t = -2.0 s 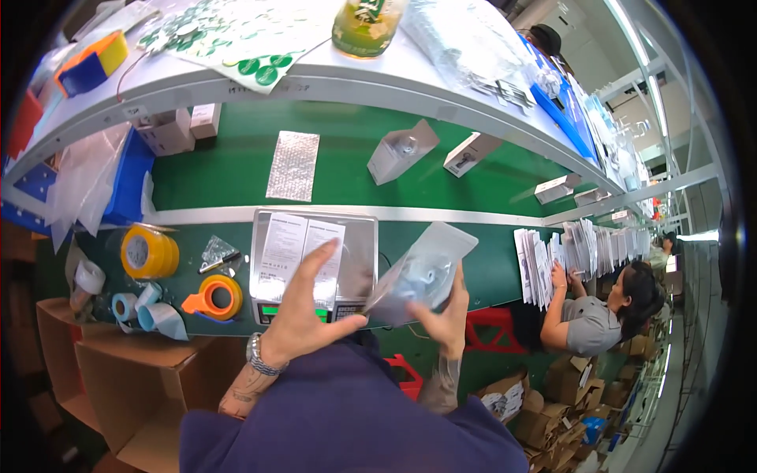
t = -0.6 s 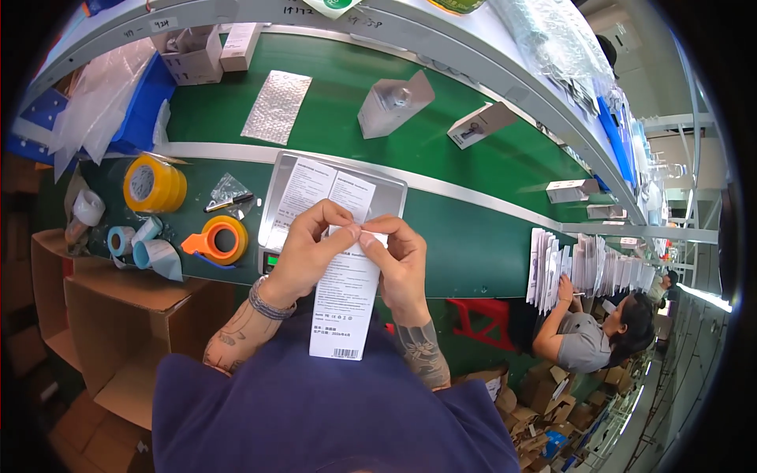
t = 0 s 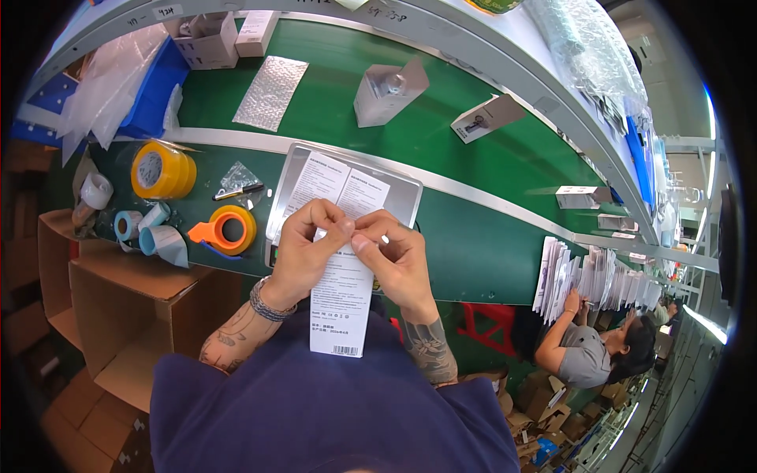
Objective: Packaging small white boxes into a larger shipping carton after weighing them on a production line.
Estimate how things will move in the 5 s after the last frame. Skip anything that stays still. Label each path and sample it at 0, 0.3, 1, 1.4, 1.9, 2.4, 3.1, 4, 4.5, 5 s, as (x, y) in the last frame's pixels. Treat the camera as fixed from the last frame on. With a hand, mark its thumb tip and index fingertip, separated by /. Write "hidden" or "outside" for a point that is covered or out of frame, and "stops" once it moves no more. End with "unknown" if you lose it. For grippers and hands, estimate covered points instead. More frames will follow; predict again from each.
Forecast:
small white product box: (342, 293) (373, 285) (413, 216) stops
small white product box: (388, 93) (388, 93) (329, 86) (263, 224) (306, 320) (311, 315) (325, 228) stops
small white product box: (486, 118) (486, 118) (486, 118) (486, 118) (486, 118) (486, 118) (418, 140) (417, 347) (399, 379) (461, 365)
left hand: (344, 235)/(338, 234) (349, 247)/(353, 216) (275, 231)/(253, 183) (309, 266)/(274, 217) (319, 250)/(309, 225) (320, 263)/(313, 226) (288, 230)/(268, 179) (435, 276)/(423, 258) (404, 367)/(409, 347) (419, 385)/(435, 281)
right hand: (358, 248)/(357, 238) (405, 256)/(410, 235) (354, 72)/(354, 68) (411, 214)/(408, 123) (336, 246)/(340, 232) (341, 270)/(333, 243) (509, 144)/(482, 153) (433, 287)/(424, 289) (353, 295)/(348, 280) (383, 332)/(394, 309)

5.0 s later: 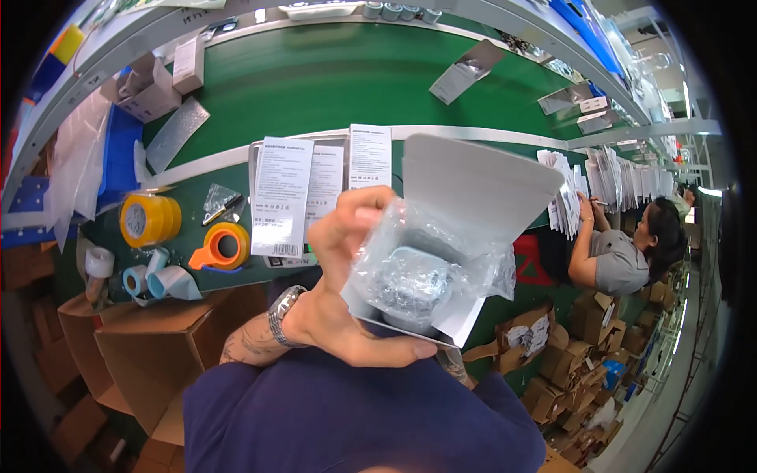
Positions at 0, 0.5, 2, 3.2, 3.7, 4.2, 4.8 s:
small white product box: (282, 196) (282, 196) (282, 196) (282, 196) (282, 196) (282, 196) (112, 317)
small white product box: (426, 266) (397, 240) (343, 284) (343, 173) (343, 173) (343, 173) (104, 307)
small white product box: (465, 72) (465, 72) (465, 72) (465, 72) (441, 111) (440, 169) (440, 169)
left hand: (417, 320)/(380, 194) (394, 301)/(369, 210) (345, 250)/(319, 206) (212, 288)/(201, 271) (209, 343)/(196, 331) (246, 217)/(244, 193) (155, 393)/(112, 347)
right hand: (397, 293)/(401, 266) (455, 303)/(511, 286) (350, 257)/(353, 225) (371, 82)/(391, 63) (440, 123)/(467, 107) (463, 155)/(480, 140) (184, 299)/(202, 208)

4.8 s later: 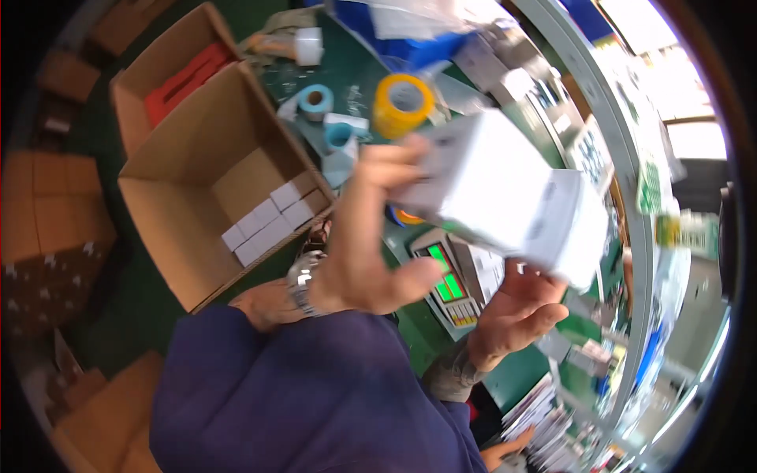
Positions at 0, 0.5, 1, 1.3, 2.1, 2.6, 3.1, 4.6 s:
small white product box: hidden hidden hidden hidden (455, 168) (177, 181) (231, 224) hidden
small white product box: hidden hidden hidden hidden (494, 206) (201, 158) (249, 213) hidden
small white product box: (529, 296) (529, 296) (529, 296) (529, 296) (551, 235) (222, 134) (268, 204) hidden
small white product box: (479, 177) (227, 159) hidden hidden hidden hidden hidden hidden
small white product box: (565, 227) (251, 144) hidden hidden hidden hidden hidden hidden
small white product box: (620, 336) (620, 336) (620, 336) (620, 336) (620, 336) hidden hidden (520, 109)
left hand: (443, 272)/(424, 166) (222, 170)/(219, 164) (251, 217)/(249, 212) (236, 112)/(233, 109) (443, 195)/(429, 152) (159, 190)/(156, 188) (234, 203)/(234, 213) (362, 225)/(349, 190)
right hand: (554, 282)/(560, 247) (260, 141)/(264, 136) (214, 179)/(216, 176) (463, 190)/(471, 163) (518, 257)/(529, 247) (250, 144)/(246, 145) (282, 208)/(282, 203) (514, 121)/(527, 119)

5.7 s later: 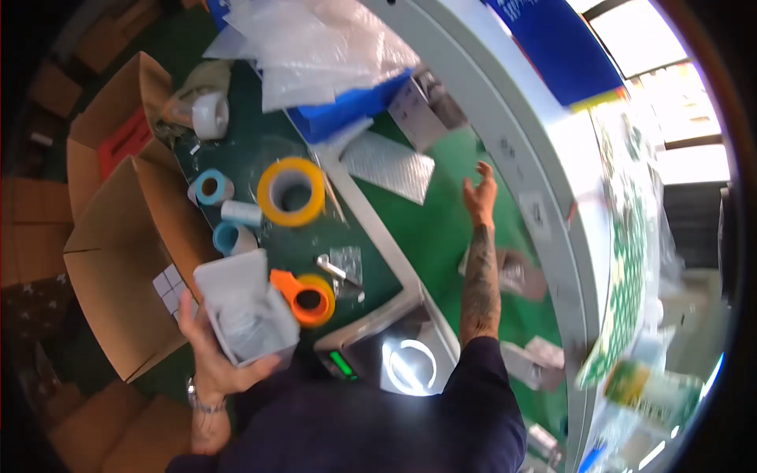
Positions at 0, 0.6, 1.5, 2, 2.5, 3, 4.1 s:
small white product box: (469, 420) (469, 420) (469, 420) (469, 420) (469, 420) (443, 455) (418, 431)
small white product box: (246, 313) (298, 305) (436, 457) (458, 465) (444, 456) (437, 424) (437, 424)
left hand: (272, 362)/(207, 286) (306, 334)/(258, 274) (374, 430)/(400, 411) (421, 406)/(426, 396) (408, 396)/(419, 389) (413, 450)/(452, 419) (451, 375)/(467, 361)
right hand: (469, 176)/(480, 163) (468, 193)/(483, 185) (377, 450)/(398, 432) (421, 407)/(431, 399) (436, 424)/(454, 423) (439, 461)/(475, 451) (443, 426)/(459, 413)

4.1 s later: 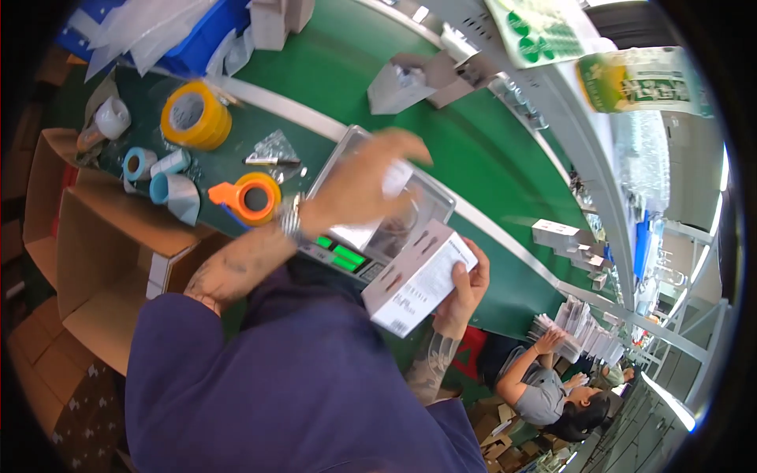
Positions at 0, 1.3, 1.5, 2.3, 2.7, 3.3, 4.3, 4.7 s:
small white product box: (420, 279) (416, 204) stops
small white product box: (402, 85) (332, 299) (331, 298) (433, 233) (446, 229) stops
small white product box: (461, 79) (461, 79) (461, 79) (359, 43) (314, 81) (268, 148) (234, 252) (347, 257)
left hand: (416, 187)/(423, 161) (342, 247)/(343, 221) (342, 246)/(341, 223) (348, 56)/(357, 47) (292, 93)/(303, 74) (239, 118)/(229, 84) (278, 280)/(200, 251) (361, 290)/(340, 243)
right hand: (450, 266)/(461, 243) (365, 248)/(377, 221) (356, 256)/(372, 215) (459, 229)/(473, 215) (372, 218)/(381, 184) (288, 213)/(332, 114) (315, 187)/(340, 121) (357, 288)/(352, 266)

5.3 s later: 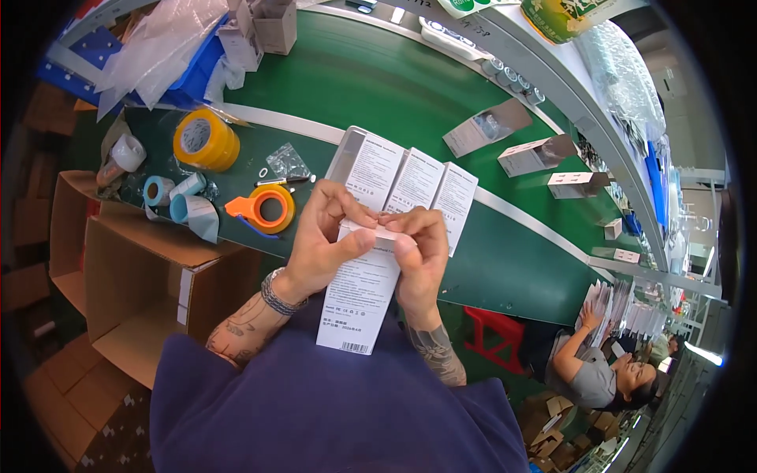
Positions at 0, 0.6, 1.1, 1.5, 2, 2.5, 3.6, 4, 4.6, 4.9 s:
small white product box: (358, 290) (369, 276) (379, 176) (379, 176) (379, 176) (379, 176) (379, 176) (378, 172) (95, 308) (167, 259)
small white product box: (485, 129) (485, 129) (510, 129) (557, 307) (438, 330) (423, 325) (432, 194) (434, 187) (116, 268) (182, 235)
left hand: (369, 237)/(364, 218) (372, 239)/(372, 200) (363, 178)/(355, 111) (441, 331)/(492, 255) (438, 290)/(452, 254) (427, 289)/(445, 267) (334, 211)/(324, 185) (379, 193)/(364, 171) (103, 322)/(97, 308) (175, 267)/(170, 260)
right hand: (390, 244)/(397, 222) (412, 228)/(412, 204) (503, 142)/(499, 133) (585, 317)/(597, 278) (462, 293)/(470, 281) (446, 301)/(459, 280) (495, 234)/(491, 218) (440, 217)/(443, 198) (122, 283)/(111, 251) (165, 243)/(165, 231)

